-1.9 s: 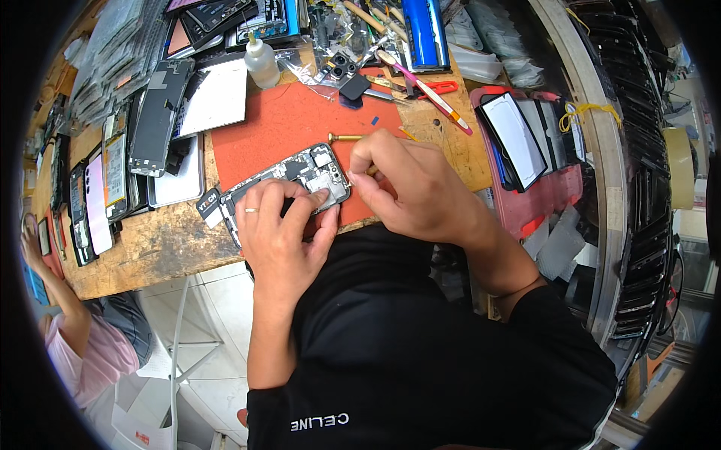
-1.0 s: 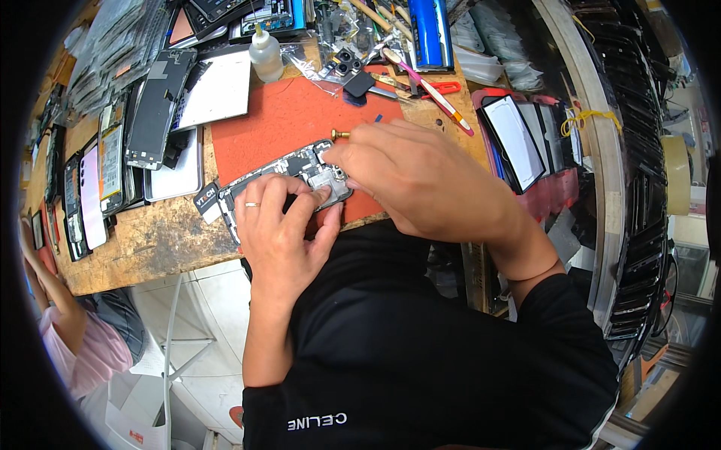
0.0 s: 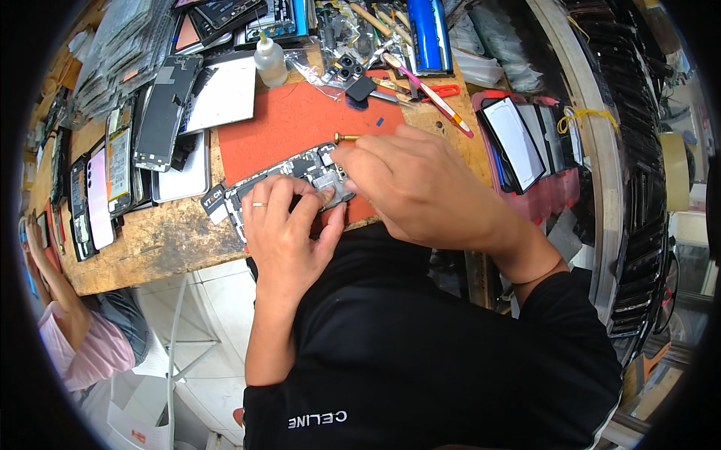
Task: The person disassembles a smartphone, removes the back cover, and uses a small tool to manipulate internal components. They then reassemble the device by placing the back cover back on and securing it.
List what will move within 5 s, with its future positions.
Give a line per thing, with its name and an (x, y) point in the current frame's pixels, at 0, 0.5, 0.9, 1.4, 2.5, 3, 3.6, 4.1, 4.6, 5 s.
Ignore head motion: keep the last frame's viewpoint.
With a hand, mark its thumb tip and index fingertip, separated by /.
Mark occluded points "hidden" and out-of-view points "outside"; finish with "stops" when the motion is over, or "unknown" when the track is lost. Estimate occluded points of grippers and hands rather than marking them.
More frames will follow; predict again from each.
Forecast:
brass precision screwdriver: hidden (396, 166) (446, 133) (444, 136) (417, 122) (334, 76) (290, 71) (258, 70) (266, 102) (293, 164)
dark phone display panel: (166, 111) (166, 111) (166, 111) (166, 111) (137, 125) (151, 126) (158, 118) stops
left hand: (334, 209)/(325, 197) (340, 188)/(334, 185) (380, 127)/(381, 118) (194, 119)/(171, 112) (143, 163)/(109, 129) (152, 171)/(120, 136) (196, 184)/(191, 180) (214, 188)/(209, 183) (222, 181)/(213, 174) (259, 192)/(247, 186)
right hand: (365, 186)/(338, 149) (403, 153)/(398, 109) (473, 120)/(471, 109) (466, 123)/(462, 112) (434, 118)/(439, 95) (322, 73)/(325, 24) (359, 141)/(363, 125) (260, 69)/(258, 56) (272, 95)/(268, 72) (306, 159)/(291, 127)

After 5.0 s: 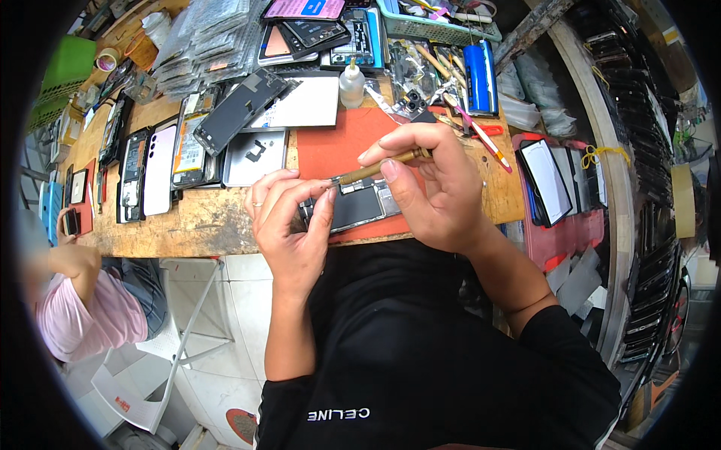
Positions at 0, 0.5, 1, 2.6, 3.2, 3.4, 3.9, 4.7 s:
brass precision screwdriver: (376, 169) (388, 179) (387, 181) hidden hidden hidden hidden (344, 97)
left hand: (331, 193)/(324, 185) (334, 200)/(329, 196) (338, 204)/(327, 193) (381, 224)/(383, 213) (380, 231)/(384, 217) (381, 230)/(385, 215) (383, 227)/(385, 212) (323, 197)/(322, 191)
right hand: (386, 167)/(381, 139) (394, 180)/(390, 156) (388, 177)/(391, 155) (400, 198)/(389, 182) (398, 195)/(389, 170) (399, 195)/(388, 168) (398, 196)/(384, 174) (352, 98)/(345, 84)

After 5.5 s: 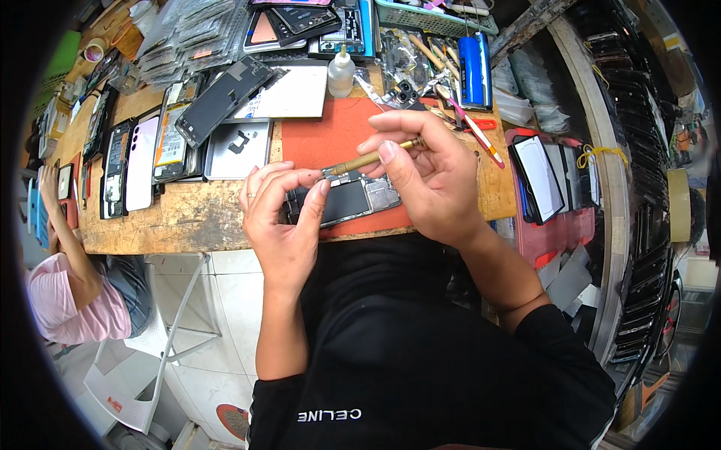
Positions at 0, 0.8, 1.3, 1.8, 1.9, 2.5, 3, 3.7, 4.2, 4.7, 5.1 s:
brass precision screwdriver: (370, 159) (385, 168) (384, 169) (397, 185) (390, 199) (384, 205) hidden hidden hidden hidden hidden
left hand: (324, 184)/(313, 176) (325, 193)/(321, 190) (328, 196)/(324, 191) (311, 193)/(308, 198) (303, 194)/(299, 205) (316, 198)/(310, 201) (322, 200)/(320, 199) (333, 203)/(332, 199) (358, 194)/(352, 192) (352, 197)/(347, 194) (341, 198)/(336, 196)
right hand: (383, 146)/(371, 118) (397, 155)/(385, 126) (392, 158)/(385, 131) (405, 176)/(388, 154) (402, 190)/(382, 171) (391, 199)/(372, 180) (387, 208)/(365, 190) (394, 219)/(370, 194) (399, 212)/(385, 187) (394, 212)/(378, 188) (385, 214)/(375, 184)

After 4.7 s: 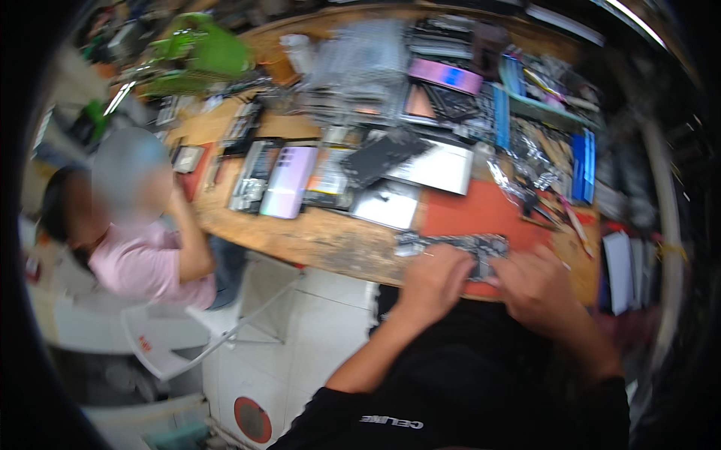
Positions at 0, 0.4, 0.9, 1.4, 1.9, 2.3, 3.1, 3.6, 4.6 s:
right hand: (500, 281)/(493, 260) (492, 282)/(491, 256) (499, 280)/(493, 263) (504, 275)/(504, 267) (501, 273)/(509, 264) (498, 270)/(505, 262) (498, 259)/(508, 254) (501, 258)/(512, 257) (498, 258)/(511, 265)

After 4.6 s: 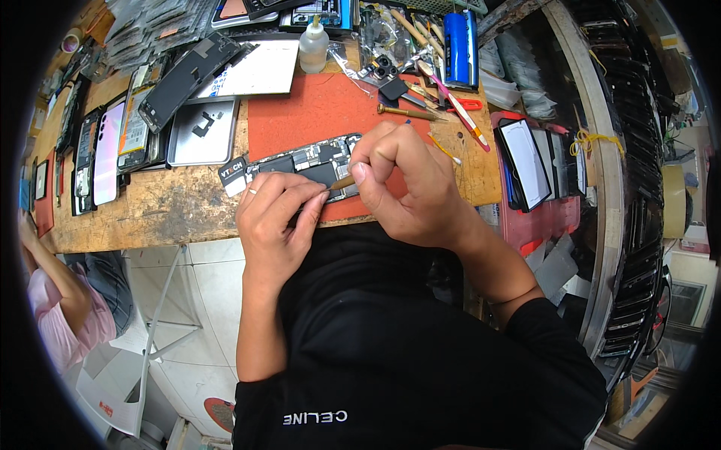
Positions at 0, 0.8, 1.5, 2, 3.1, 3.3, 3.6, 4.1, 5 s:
brass precision screwdriver: (349, 180) (356, 163) (351, 167) (348, 169) (352, 167) (352, 166) (350, 166) hidden hidden
right hand: (355, 167)/(375, 172) (366, 157)/(376, 147) (359, 156)/(364, 148) (350, 148)/(369, 142) (358, 154)/(374, 146) (360, 160)/(368, 148) (360, 162)/(365, 150) (344, 174)/(337, 162) (349, 168)/(340, 145)

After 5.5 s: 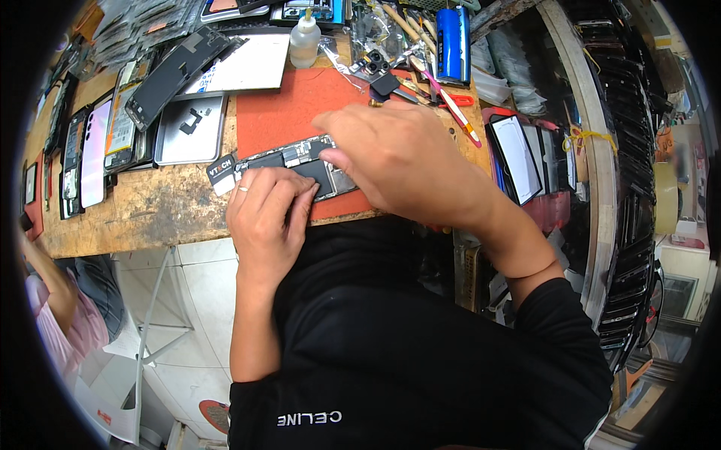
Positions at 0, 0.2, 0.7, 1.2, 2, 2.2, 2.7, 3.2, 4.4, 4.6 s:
brass precision screwdriver: hidden hidden (365, 167) (358, 175) (347, 187) (347, 187) (349, 186) hidden (351, 187) (353, 180)
opened smartphone body: (297, 171) (296, 172) (296, 171) (297, 171) (302, 173) (301, 173) (301, 173) (313, 167) (300, 174) (300, 170)
left hand: (311, 188)/(305, 188) (310, 188)/(304, 188) (308, 188)/(302, 188) (305, 187)/(303, 187) (292, 150)/(309, 161) (291, 145)/(307, 158) (291, 145)/(306, 155) (311, 138)/(321, 146) (282, 149)/(296, 160) (291, 151)/(304, 163)
right hand: (339, 158)/(323, 127) (351, 152)/(333, 125) (356, 166)/(340, 136) (348, 184)/(330, 173) (370, 192)/(362, 184) (367, 192)/(363, 183) (371, 192)/(364, 179) (356, 184)/(369, 181) (364, 186)/(368, 172) (366, 176)/(376, 163)

